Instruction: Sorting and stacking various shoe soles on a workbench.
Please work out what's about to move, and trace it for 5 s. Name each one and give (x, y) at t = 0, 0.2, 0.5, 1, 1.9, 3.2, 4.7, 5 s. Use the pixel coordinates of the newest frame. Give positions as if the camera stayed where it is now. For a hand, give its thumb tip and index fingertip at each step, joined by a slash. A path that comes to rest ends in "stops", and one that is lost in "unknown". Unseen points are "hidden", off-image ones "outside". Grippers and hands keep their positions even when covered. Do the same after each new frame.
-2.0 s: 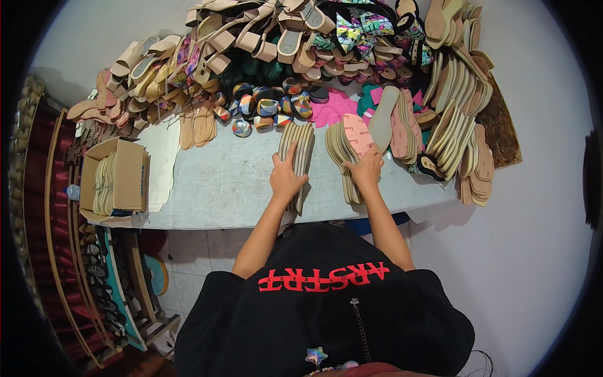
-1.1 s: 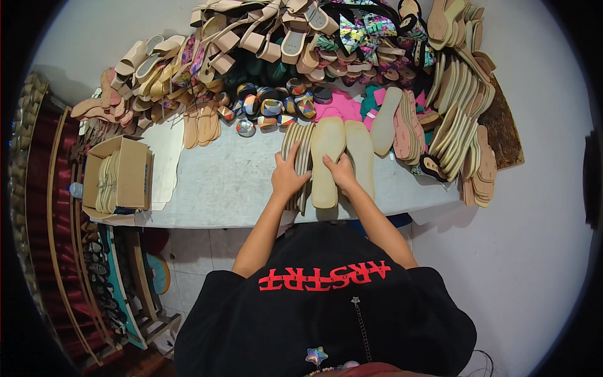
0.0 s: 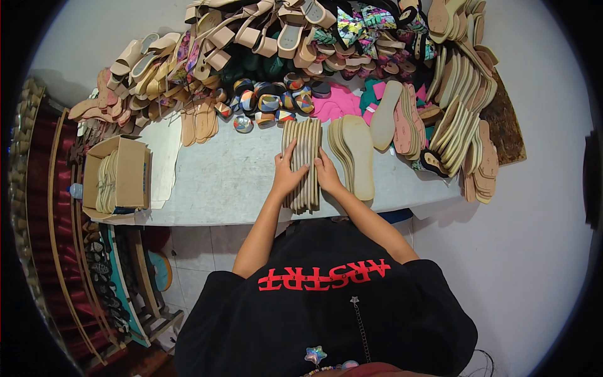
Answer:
pale pink-backed soles: (385, 115) (385, 115) (385, 115) (384, 114) (390, 114) (315, 159) (364, 148) (371, 140)
right hand: (315, 159)/(321, 147) (316, 161)/(320, 154) (331, 161)/(324, 162) (378, 140)/(391, 138) (390, 142)/(401, 134) (316, 161)/(318, 154) (353, 164)/(382, 144) (362, 153)/(388, 139)

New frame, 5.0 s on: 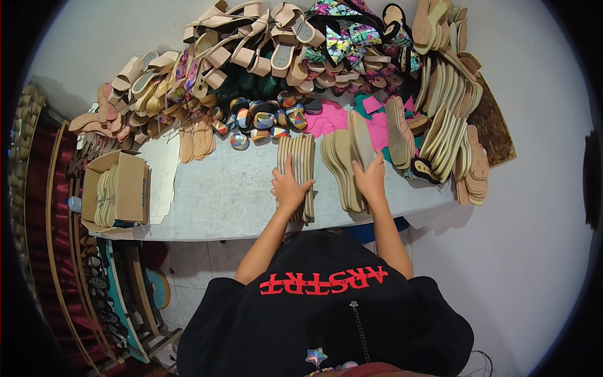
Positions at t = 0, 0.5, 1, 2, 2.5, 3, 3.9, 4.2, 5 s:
pale pink-backed soles: (362, 151) (328, 167) (333, 158) (324, 163) (330, 163) (328, 163) (360, 148) (381, 147) (356, 161)
right hand: (355, 165)/(378, 149) (323, 166)/(324, 159) (319, 171)/(337, 154) (306, 173)/(323, 158) (310, 175)/(329, 157) (306, 175)/(319, 161) (348, 165)/(373, 133) (362, 156)/(383, 145) (347, 180)/(366, 165)

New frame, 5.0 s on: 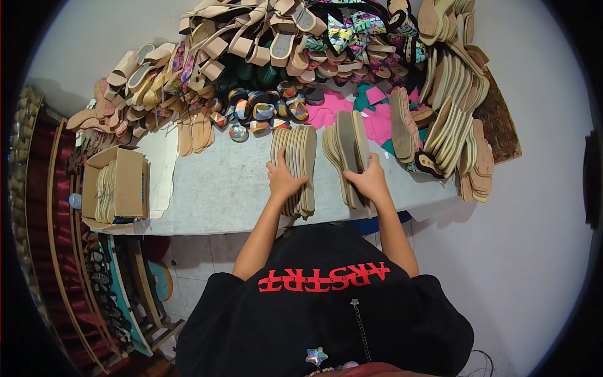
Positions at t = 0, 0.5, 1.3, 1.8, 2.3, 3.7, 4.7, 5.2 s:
stack of beige soles: (295, 169) (298, 169) (297, 167) (298, 167) (298, 170) (294, 156) (301, 160) (299, 161)
pale pink-backed soles: (359, 154) (321, 163) (361, 161) (358, 156) (354, 161) stops
left hand: (305, 180)/(282, 148) (305, 180)/(282, 148) (310, 175)/(282, 149) (310, 175)/(282, 148) (291, 162)/(277, 153) (300, 186)/(284, 165) (298, 195)/(295, 171) (293, 196)/(274, 157)
right hand: (349, 173)/(369, 158) (309, 178)/(327, 166) (364, 152)/(344, 155) (345, 161)/(374, 150) (302, 159)/(312, 164) (293, 188)/(295, 162) (301, 196)/(298, 172) (299, 193)/(308, 153)

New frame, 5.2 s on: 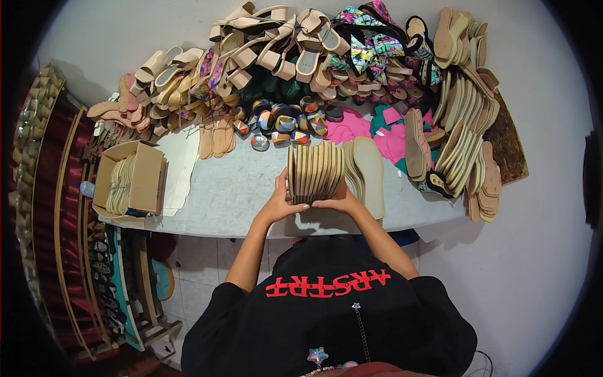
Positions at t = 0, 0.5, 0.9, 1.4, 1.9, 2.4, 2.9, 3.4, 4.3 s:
stack of beige soles: (316, 173) (316, 178) (318, 177) (313, 170) (309, 162) (313, 184) (312, 182) (302, 179) (301, 176)
dark olive sole: (415, 144) (415, 144) (415, 144) (415, 144) (415, 144) (415, 144) (415, 144) (415, 144) (404, 135)
left hand: (308, 206)/(292, 168) (304, 180)/(292, 164) (305, 180)/(292, 157) (313, 205)/(298, 167) (317, 191)/(308, 166) (304, 180)/(299, 179) (312, 178)/(292, 165) (318, 183)/(278, 164) (313, 185)/(277, 165)
right hand: (314, 204)/(325, 166) (336, 162)/(331, 166) (320, 167)/(327, 162) (335, 151)/(325, 138) (315, 178)/(332, 146) (317, 188)/(323, 176) (316, 191)/(333, 174) (311, 207)/(318, 180) (412, 160)/(416, 156)

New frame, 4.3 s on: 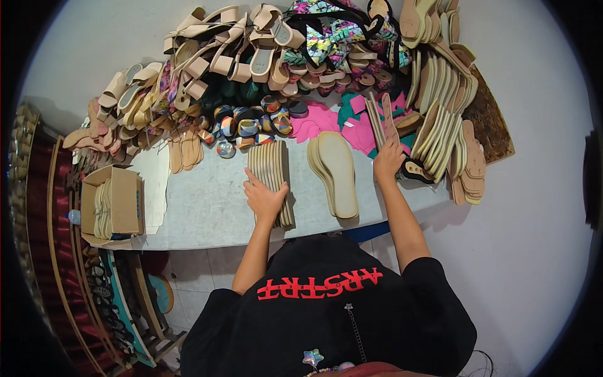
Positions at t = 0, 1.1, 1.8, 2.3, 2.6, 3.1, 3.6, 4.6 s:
stack of beige soles: (270, 179) (271, 182) (258, 178) (255, 177) (254, 176) (255, 175) (254, 177) (259, 175)
dark olive sole: (376, 123) (308, 175) (274, 177) (289, 165) (305, 158) (338, 166) (337, 170) hidden
light beige sole: hidden hidden hidden (270, 177) (272, 176) (273, 175) (271, 176) (336, 163)
sole with pink printed backing: hidden hidden (290, 229) (284, 225) (285, 225) (285, 225) (285, 224) (280, 187)
left hand: (283, 186)/(245, 171) (286, 184)/(246, 169) (270, 185)/(252, 166) (272, 182)/(252, 164) (273, 182)/(261, 161) (276, 182)/(261, 161) (271, 183)/(259, 161) (271, 183)/(261, 162)
right hand: (387, 149)/(390, 143) (309, 127)/(310, 126) (266, 193)/(297, 156) (285, 171)/(302, 153) (304, 167)/(320, 150) (336, 176)/(350, 160) (280, 192)/(297, 164) (337, 191)/(356, 168)

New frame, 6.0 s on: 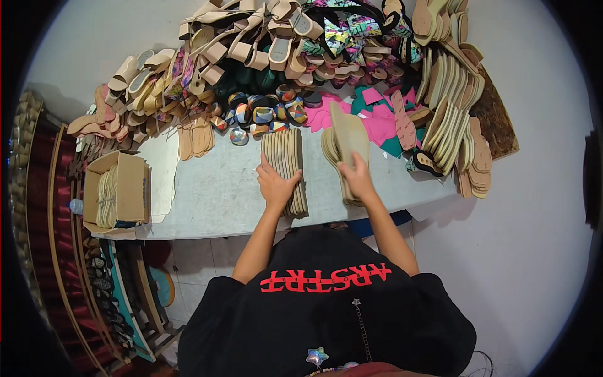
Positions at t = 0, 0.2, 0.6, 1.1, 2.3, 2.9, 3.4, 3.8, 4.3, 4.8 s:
sole with pink printed backing: (350, 146) (319, 153) (303, 167) (305, 167) hidden hidden hidden hidden hidden hidden
tan sole with pink printed backing: (402, 121) (402, 121) (402, 121) (402, 121) (377, 104) (382, 158) (318, 166) (308, 174) (309, 171) hidden
right hand: (340, 164)/(349, 152) (314, 170)/(322, 159) (301, 184)/(307, 168) (301, 188)/(306, 169) (417, 118)/(423, 110) (404, 109)/(364, 95) (322, 126)/(322, 122) (301, 167)/(313, 156) (305, 161)/(310, 157) (314, 176)/(309, 166)

